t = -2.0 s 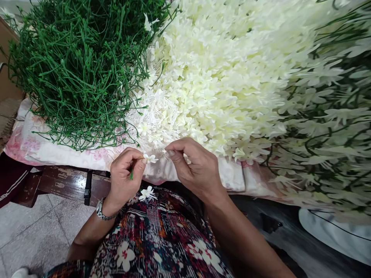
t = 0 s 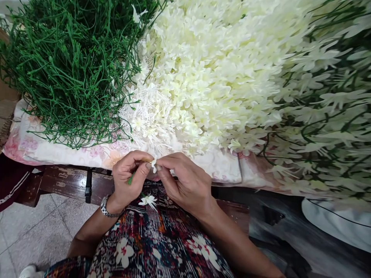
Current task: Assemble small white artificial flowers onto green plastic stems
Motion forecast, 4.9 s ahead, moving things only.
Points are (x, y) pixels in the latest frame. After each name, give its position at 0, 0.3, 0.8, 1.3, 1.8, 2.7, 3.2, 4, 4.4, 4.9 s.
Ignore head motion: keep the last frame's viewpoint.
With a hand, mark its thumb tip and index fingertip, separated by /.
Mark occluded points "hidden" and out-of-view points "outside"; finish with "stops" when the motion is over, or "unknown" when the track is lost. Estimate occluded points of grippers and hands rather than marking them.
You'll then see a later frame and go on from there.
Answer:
green plastic stem: (130, 179) (125, 177) (127, 174) (131, 177) (135, 182) (161, 176) (173, 170) (169, 167) (167, 165) (165, 165)
small white flower: (154, 165) (150, 167) (152, 167) (155, 167) (158, 167) (183, 189) (183, 173) (176, 168) (172, 166) (169, 165)
left hand: (150, 164)/(151, 161) (151, 164)/(149, 163) (153, 165)/(151, 162) (156, 165)/(156, 166) (154, 165)/(159, 168) (164, 172)/(174, 170) (172, 169)/(181, 173) (166, 167)/(172, 166) (164, 166)/(170, 167) (161, 165)/(169, 168)
right hand: (160, 168)/(155, 165) (158, 171)/(153, 165) (161, 170)/(156, 165) (161, 169)/(159, 166) (164, 171)/(162, 166) (184, 188)/(182, 188) (186, 175)/(186, 174) (181, 172)/(177, 168) (177, 170)/(174, 167) (172, 169)/(170, 167)

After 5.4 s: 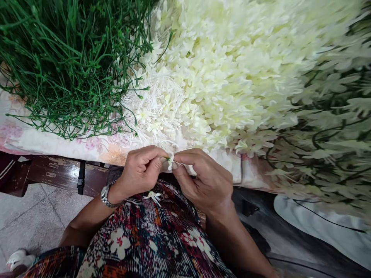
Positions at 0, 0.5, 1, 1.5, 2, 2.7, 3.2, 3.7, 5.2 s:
green plastic stem: (166, 159) (163, 163) (164, 166) (164, 168) (166, 165) (166, 159) (161, 156) (164, 158) hidden
small white flower: (171, 161) (170, 165) (169, 167) (168, 170) (170, 166) (170, 159) (165, 156) (169, 160) hidden
left hand: (164, 158)/(169, 164) (164, 161)/(164, 165) (166, 164)/(165, 171) (166, 168)/(165, 175) (167, 163)/(166, 172) (164, 158)/(168, 165) (162, 155)/(164, 163) (165, 158)/(164, 164) (148, 158)/(157, 151)
right hand: (174, 166)/(172, 161) (182, 174)/(177, 168) (180, 178)/(174, 171) (179, 180)/(173, 174) (176, 172)/(173, 170) (175, 162)/(172, 161) (167, 159)/(166, 158) (175, 164)/(171, 164) unknown

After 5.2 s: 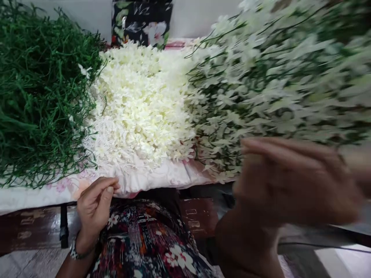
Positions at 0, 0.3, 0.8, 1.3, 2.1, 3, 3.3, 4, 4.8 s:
green plastic stem: hidden hidden hidden (85, 167) (108, 163) (119, 190) (121, 203) (130, 195) (107, 202)
left hand: (110, 190)/(115, 181) (105, 188)/(111, 180) (82, 188)/(88, 180) (80, 177)/(86, 165) (103, 182)/(102, 176) (104, 191)/(120, 185) (122, 194)/(121, 195) (137, 194)/(138, 193) (116, 190)/(117, 196)
right hand: (241, 149)/(239, 139) (159, 170)/(156, 168) (117, 178)/(111, 173) (93, 159)/(85, 151) (124, 160)/(121, 161) (142, 190)/(134, 190) (138, 217)/(126, 215) (156, 171)/(156, 175) (143, 176)/(140, 175)

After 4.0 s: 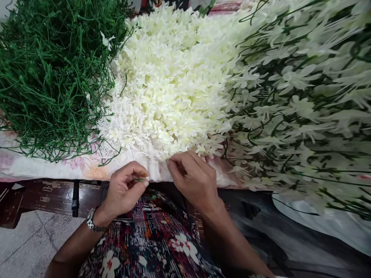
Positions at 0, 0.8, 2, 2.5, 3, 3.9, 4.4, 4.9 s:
green plastic stem: (140, 181) (116, 184) (125, 191) (128, 192) (120, 186) (142, 179) (141, 181) (140, 182)
small white flower: hidden (128, 172) (136, 173) (139, 174) (138, 175) (146, 188) (149, 181) (148, 185)
left hand: (147, 181)/(149, 180) (126, 174)/(126, 179) (130, 178)/(136, 180) (133, 180)/(139, 184) (138, 179)/(138, 181) (140, 191)/(150, 167) (144, 177)/(146, 179) (140, 173)/(138, 174)
right hand: (172, 161)/(172, 165) (157, 165)/(153, 163) (143, 176)/(144, 181) (145, 175)/(144, 178) (144, 179)/(142, 163) (152, 190)/(145, 188) (155, 184)/(150, 182) (153, 186)/(149, 186)

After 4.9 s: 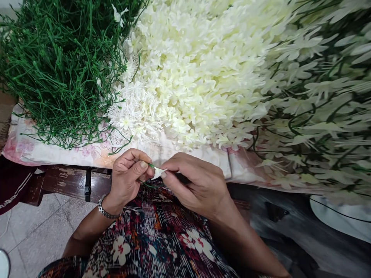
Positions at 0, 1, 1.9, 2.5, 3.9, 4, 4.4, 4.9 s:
green plastic stem: (150, 170) (153, 168) (156, 170) (157, 169) (154, 162) (154, 162) stops
small white flower: (159, 173) (159, 171) (160, 172) (161, 170) (158, 162) stops
left hand: (151, 161)/(148, 162) (153, 166)/(156, 166) (151, 168)/(161, 170) (152, 167)/(160, 171) (149, 163)/(155, 162) (149, 163)/(156, 163) (150, 162)/(159, 164) (151, 161)/(159, 164)
right hand: (164, 175)/(161, 174) (167, 172)/(166, 177) (165, 172)/(162, 173) (163, 170)/(162, 172) (162, 164)/(160, 165) stops

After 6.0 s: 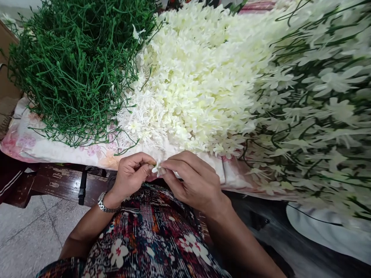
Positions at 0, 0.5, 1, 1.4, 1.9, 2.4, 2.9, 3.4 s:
green plastic stem: (153, 167) (154, 165) (154, 163) (144, 165) (151, 179) (153, 178) (149, 163) (149, 170)
small white flower: (158, 168) (158, 164) (157, 163) (148, 162) (143, 174) (145, 175) (142, 163) (137, 171)
left hand: (156, 165)/(155, 168) (154, 163)/(159, 168) (154, 163)/(157, 167) (141, 161)/(142, 159) (154, 180)/(160, 178) (153, 178)/(156, 182) (155, 169)/(155, 170) (154, 175)/(157, 177)
right hand: (166, 172)/(160, 168) (162, 168)/(159, 168) (162, 165)/(158, 164) (164, 181)/(157, 174) (162, 184)/(155, 180) (164, 179)/(155, 172) (184, 140)/(184, 141) (204, 140)/(200, 136)

